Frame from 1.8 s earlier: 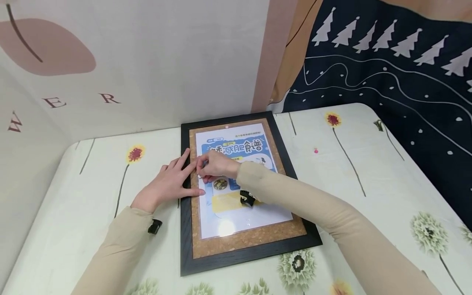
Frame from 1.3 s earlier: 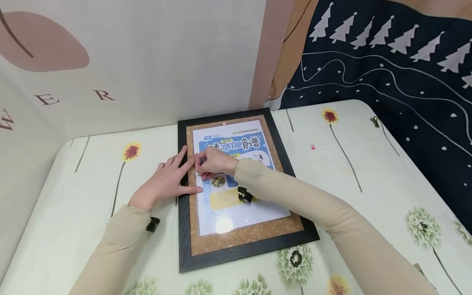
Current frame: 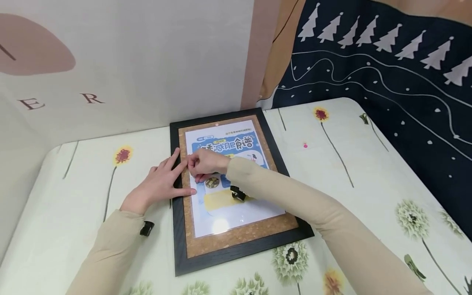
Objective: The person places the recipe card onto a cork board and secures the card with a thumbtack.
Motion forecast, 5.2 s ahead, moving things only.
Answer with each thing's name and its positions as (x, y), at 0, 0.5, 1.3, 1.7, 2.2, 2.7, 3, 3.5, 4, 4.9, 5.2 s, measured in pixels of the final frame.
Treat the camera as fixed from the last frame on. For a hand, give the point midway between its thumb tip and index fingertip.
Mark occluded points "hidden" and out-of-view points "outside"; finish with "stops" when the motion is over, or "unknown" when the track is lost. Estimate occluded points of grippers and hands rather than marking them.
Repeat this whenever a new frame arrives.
right hand: (184, 173) (185, 170) (206, 164) (226, 160) (250, 160) (273, 155) (285, 145) (299, 133) (299, 138) (298, 143) (297, 143)

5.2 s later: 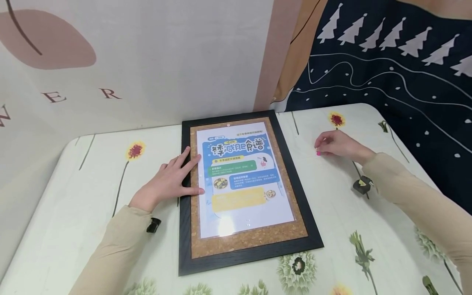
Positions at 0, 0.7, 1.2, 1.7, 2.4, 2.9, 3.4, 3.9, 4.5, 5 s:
yellow thumbtack: hidden (309, 148) (302, 150) (289, 158) (273, 172) (261, 187) (253, 201) (250, 217) (248, 220) (247, 221)
right hand: (310, 148) (303, 145) (296, 149) (282, 157) (265, 173) (253, 190) (246, 203) (244, 218) (241, 220) (241, 221)

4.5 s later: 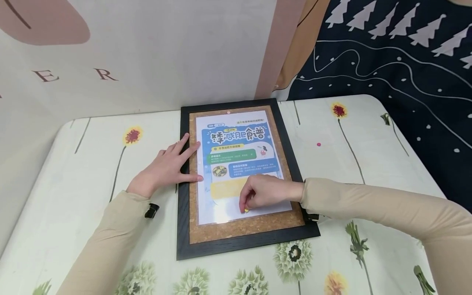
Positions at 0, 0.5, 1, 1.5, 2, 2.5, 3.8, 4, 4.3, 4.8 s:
right hand: (240, 210) (239, 211) (240, 209) (241, 208) (242, 208) (242, 208) (238, 208) (237, 206) (237, 199) (250, 184)

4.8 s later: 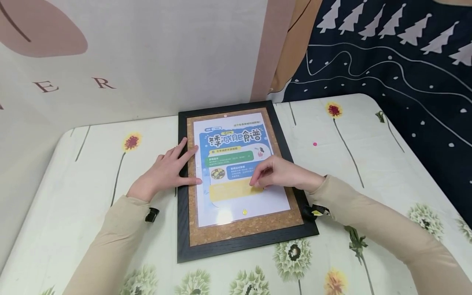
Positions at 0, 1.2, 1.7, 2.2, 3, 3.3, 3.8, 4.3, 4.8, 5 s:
pink thumbtack: (315, 144) (315, 144) (315, 144) (315, 144) (310, 144) (306, 143) (297, 143) (287, 145) (280, 149) (276, 151)
right hand: (248, 185) (295, 145) (310, 139) (310, 143) (305, 142) (301, 143) (293, 143) (283, 147) (275, 149) (270, 150)

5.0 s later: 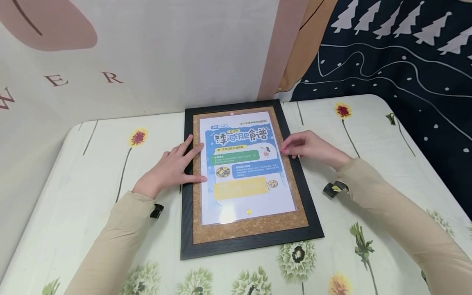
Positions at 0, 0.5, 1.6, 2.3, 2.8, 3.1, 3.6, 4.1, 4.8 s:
right hand: (276, 150) (271, 152) (271, 153) (273, 153) (273, 154) (273, 154) (273, 154) (273, 156) (287, 153)

